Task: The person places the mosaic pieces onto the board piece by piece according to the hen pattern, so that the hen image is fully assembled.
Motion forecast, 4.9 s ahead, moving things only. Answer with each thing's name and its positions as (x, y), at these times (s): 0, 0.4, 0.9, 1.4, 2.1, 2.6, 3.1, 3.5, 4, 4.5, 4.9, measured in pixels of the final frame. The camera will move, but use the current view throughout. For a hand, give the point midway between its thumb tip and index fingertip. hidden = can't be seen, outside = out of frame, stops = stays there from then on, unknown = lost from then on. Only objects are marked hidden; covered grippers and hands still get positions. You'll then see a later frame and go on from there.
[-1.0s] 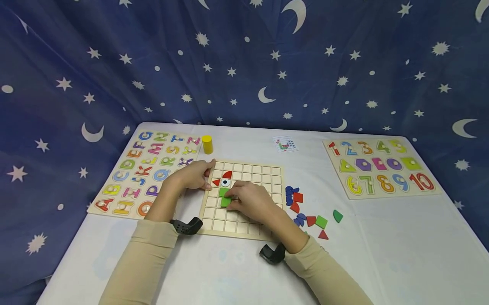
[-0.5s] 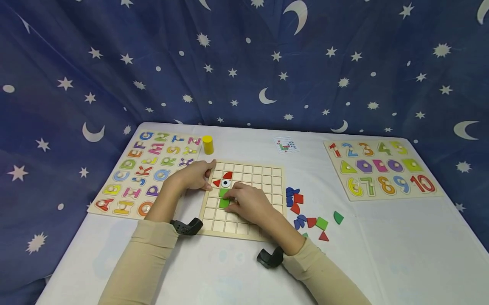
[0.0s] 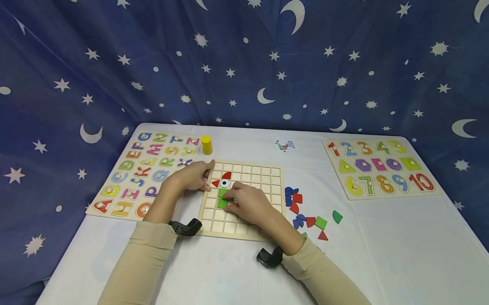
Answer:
dark green quarter-circle tile: (337, 216) (337, 216) (337, 216) (337, 216) (337, 216) (337, 216) (337, 216) (338, 214) (334, 215) (330, 212) (308, 200)
right hand: (222, 204) (223, 203) (223, 203) (226, 202) (288, 183) (314, 187) (332, 209) (333, 216) (332, 217) (327, 215) (307, 201)

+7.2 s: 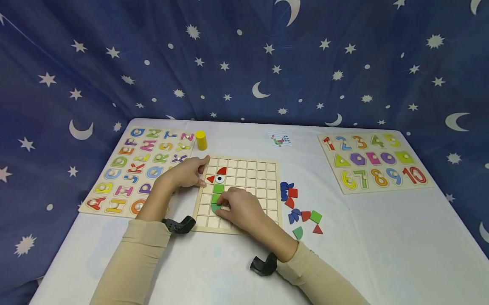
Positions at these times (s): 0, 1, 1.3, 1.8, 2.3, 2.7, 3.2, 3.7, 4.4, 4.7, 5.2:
light green square tile: (316, 217) (316, 217) (316, 217) (316, 217) (317, 217) (316, 215) (313, 205) (317, 207) (283, 204) (252, 206) (230, 206)
right hand: (216, 209) (217, 210) (218, 210) (253, 220) (313, 218) (312, 218) (310, 207) (315, 209) (285, 204) (254, 205) (229, 205)

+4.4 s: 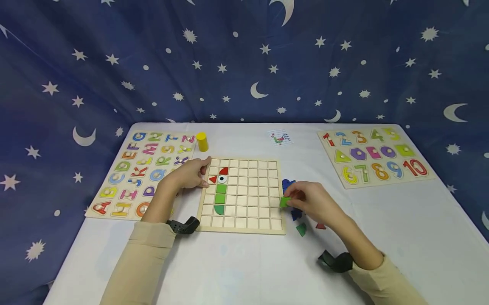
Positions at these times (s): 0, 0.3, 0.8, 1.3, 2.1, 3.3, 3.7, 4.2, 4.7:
light green square tile: (285, 202) (254, 204) (232, 206) (231, 208) stops
right hand: (286, 201) (256, 204) (231, 204) (231, 206) (229, 209) (278, 189) (296, 220) (300, 234) (297, 234)

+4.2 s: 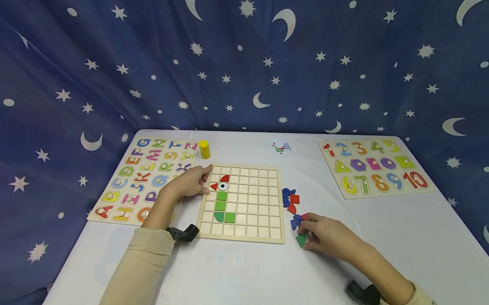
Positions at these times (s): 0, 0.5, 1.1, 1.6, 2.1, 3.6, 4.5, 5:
dark green quarter-circle tile: (301, 241) (298, 240) (253, 220) (240, 217) stops
right hand: (300, 242) (297, 243) (256, 218) (240, 215) (240, 217) (268, 203) (314, 234) (313, 232)

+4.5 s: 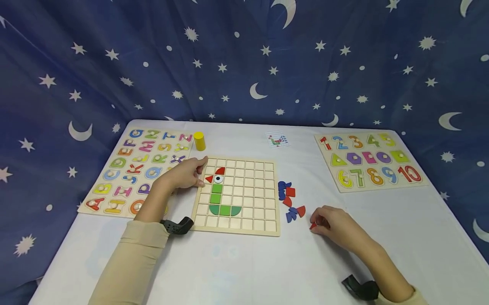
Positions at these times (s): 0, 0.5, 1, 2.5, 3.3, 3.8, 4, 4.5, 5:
red triangle tile: (313, 225) (313, 223) (309, 221) (286, 217) (223, 220) stops
right hand: (309, 228) (309, 225) (306, 223) (283, 219) (222, 218) stops

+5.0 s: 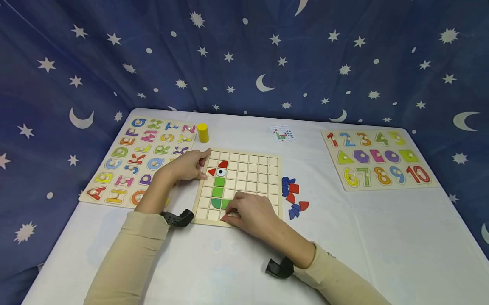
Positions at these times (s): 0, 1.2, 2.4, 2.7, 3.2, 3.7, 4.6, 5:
right hand: (224, 217) (297, 196) (292, 199) (290, 198) (293, 200) (293, 201) (287, 204) (290, 204)

